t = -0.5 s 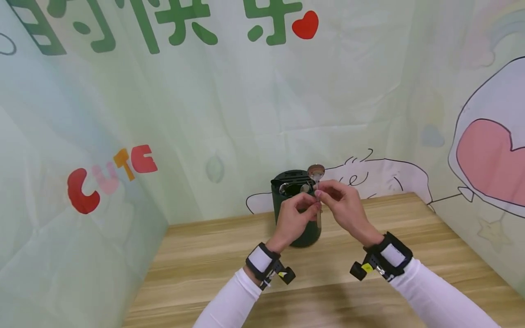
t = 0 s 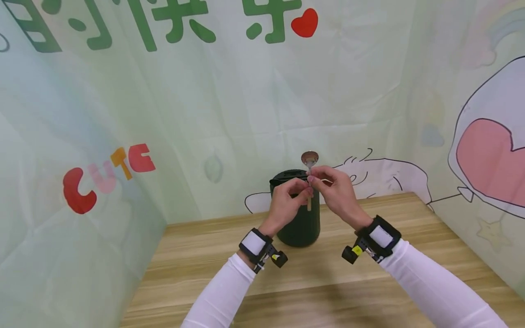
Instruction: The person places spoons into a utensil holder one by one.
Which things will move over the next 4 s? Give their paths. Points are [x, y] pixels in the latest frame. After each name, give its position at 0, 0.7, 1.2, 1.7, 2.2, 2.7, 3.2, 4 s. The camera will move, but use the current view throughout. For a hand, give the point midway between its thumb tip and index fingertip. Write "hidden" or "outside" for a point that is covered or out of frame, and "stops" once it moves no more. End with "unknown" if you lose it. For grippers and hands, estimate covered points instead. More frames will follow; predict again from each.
metal spoon with wooden handle: [310, 168] [305, 166] [305, 159] [303, 164] [303, 170] [304, 175] [305, 179] [304, 183]
left hand: [301, 189] [296, 185] [296, 179] [294, 179] [293, 183] [294, 187] stops
right hand: [299, 176] [295, 172] [294, 166] [292, 169] [292, 176] [293, 181] [295, 185] [295, 189]

